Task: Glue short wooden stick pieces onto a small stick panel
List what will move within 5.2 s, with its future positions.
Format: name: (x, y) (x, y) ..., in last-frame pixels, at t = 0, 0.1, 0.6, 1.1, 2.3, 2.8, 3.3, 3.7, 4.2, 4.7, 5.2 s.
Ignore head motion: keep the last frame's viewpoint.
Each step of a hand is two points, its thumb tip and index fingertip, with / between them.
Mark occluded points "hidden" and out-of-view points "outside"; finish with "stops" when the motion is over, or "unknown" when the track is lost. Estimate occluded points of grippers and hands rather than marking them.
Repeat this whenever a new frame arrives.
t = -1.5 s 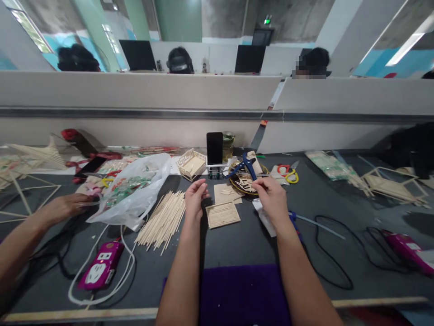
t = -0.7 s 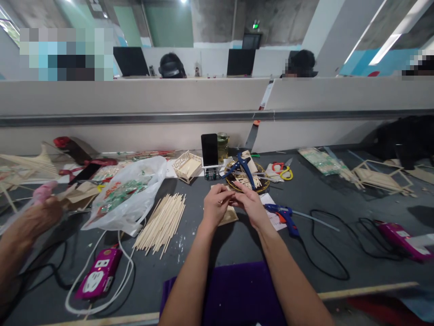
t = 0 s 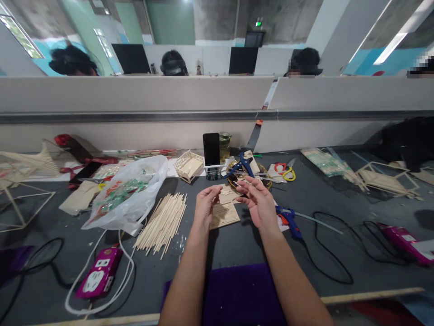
short wooden stick pieces: (222, 187) (222, 188) (230, 198) (208, 188) (209, 190) (209, 190) (215, 189) (218, 188) stops
left hand: (221, 187)/(221, 188) (222, 188)/(223, 189) (229, 192)/(232, 193) (212, 186)/(210, 185) (209, 190)/(211, 188) (209, 190)/(211, 188) (214, 188)/(215, 189) (220, 189)/(221, 191) (224, 190)/(225, 193) stops
right hand: (247, 185)/(246, 178) (239, 188)/(239, 181) (240, 195)/(238, 200) (314, 190)/(298, 195) (226, 193)/(224, 194) (224, 192)/(223, 191) (217, 188)/(218, 191) (217, 188)/(218, 188) (222, 185)/(222, 187) (220, 186)/(220, 188) (220, 188)/(220, 189)

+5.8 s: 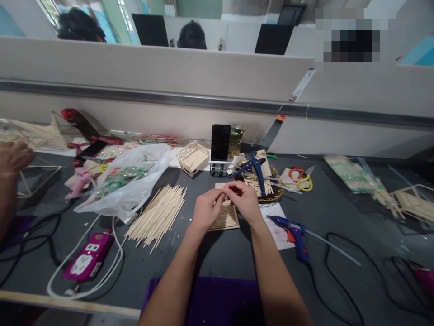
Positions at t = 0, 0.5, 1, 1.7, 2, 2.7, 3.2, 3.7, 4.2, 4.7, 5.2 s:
left hand: (224, 195)/(230, 195) (225, 194)/(227, 190) (225, 195)/(230, 191) (225, 191)/(223, 189) (226, 192)/(226, 190) (224, 191)/(221, 190) (229, 193)/(227, 190) (224, 191)/(222, 190) (224, 191)/(224, 187) (225, 193)/(224, 188) (224, 196)/(226, 192)
right hand: (224, 189)/(224, 188) (228, 185)/(225, 185) (228, 186)/(227, 185) (224, 187)/(226, 181) (226, 185)/(227, 184) (225, 188)/(224, 183) (229, 184)/(229, 183) (226, 188)/(224, 184) (227, 187)/(228, 184) (227, 185)/(223, 177) (230, 183)/(227, 181)

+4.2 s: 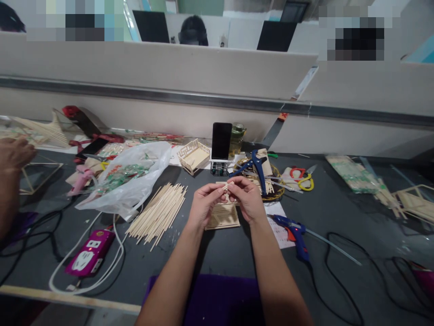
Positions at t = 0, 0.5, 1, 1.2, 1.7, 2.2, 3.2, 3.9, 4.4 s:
left hand: (225, 190)/(225, 185) (226, 192)/(225, 186) (224, 194)/(227, 190) (225, 195)/(228, 191) (227, 195)/(229, 191) (226, 196)/(231, 192) (228, 196)/(231, 193) (228, 198)/(234, 195) (227, 199)/(235, 194)

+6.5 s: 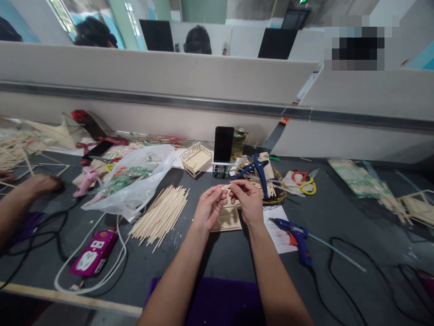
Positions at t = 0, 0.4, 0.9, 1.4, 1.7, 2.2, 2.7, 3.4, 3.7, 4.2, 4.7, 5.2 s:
left hand: (223, 188)/(222, 187) (223, 189)/(223, 186) (225, 188)/(225, 190) (228, 190)/(228, 193) (222, 187)/(222, 189) (221, 189)/(220, 191) (217, 185)/(216, 187) (220, 186)/(220, 186) (221, 186)/(220, 186) (225, 190)/(226, 191) (225, 189)/(226, 191) (230, 194)/(229, 199)
right hand: (231, 185)/(232, 183) (230, 186)/(231, 188) (231, 184)/(232, 187) (232, 184)/(233, 188) (232, 185)/(231, 179) (229, 187)/(225, 181) (227, 188)/(223, 180) (229, 186)/(226, 179) (231, 185)/(228, 179) (231, 185)/(231, 186) (230, 186)/(230, 188) (229, 190)/(229, 192)

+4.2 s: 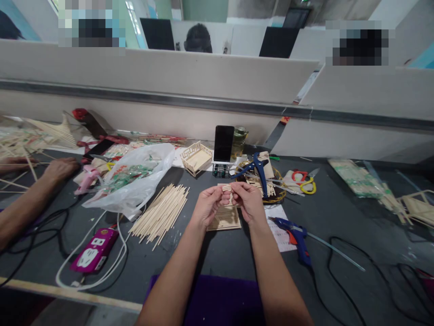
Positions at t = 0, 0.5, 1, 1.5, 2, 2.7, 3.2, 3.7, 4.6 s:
blue hot glue gun: (296, 231) (296, 231) (296, 231) (296, 231) (296, 231) (296, 230) (291, 224) (300, 224) (254, 202)
short wooden stick pieces: (226, 187) (225, 188) (226, 192) (232, 194) (232, 203) (220, 198) (222, 199) (222, 200) (212, 197)
left hand: (224, 189)/(226, 190) (225, 188)/(225, 190) (230, 193)/(229, 198) (236, 197)/(234, 195) (241, 212)/(241, 198) (224, 200)/(224, 194) (224, 200)/(225, 195) (225, 201)/(225, 196) (219, 200)/(215, 190)
right hand: (231, 184)/(230, 185) (230, 185)/(230, 187) (228, 189)/(228, 191) (233, 190)/(234, 194) (234, 203)/(234, 208) (304, 243)/(308, 246) (295, 236)/(296, 231) (296, 235)/(302, 230) (245, 212)/(247, 207)

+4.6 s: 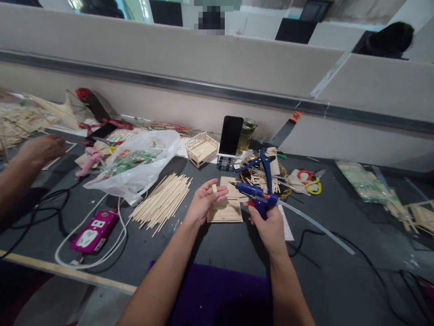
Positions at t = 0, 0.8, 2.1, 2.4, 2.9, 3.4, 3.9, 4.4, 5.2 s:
blue hot glue gun: (258, 197) (248, 202) (251, 202) (249, 201) (252, 201) (250, 202) (286, 207) (293, 223) (294, 226)
short wooden stick pieces: (215, 188) (219, 192) (219, 189) (221, 191) (221, 191) (220, 190) (221, 191) (225, 193) (228, 195)
left hand: (223, 192)/(218, 181) (228, 194)/(222, 181) (228, 193)/(220, 180) (229, 194)/(221, 180) (229, 194)/(221, 180) (228, 193)/(221, 180) (229, 194)/(222, 180) (233, 197)/(226, 181) (236, 205)/(229, 186)
right hand: (249, 205)/(250, 201) (243, 209)/(243, 204) (245, 209)/(246, 206) (245, 209)/(245, 206) (246, 209)/(246, 205) (245, 209)/(246, 206) (278, 214)/(277, 221) (292, 225)/(297, 235) (233, 193)/(230, 198)

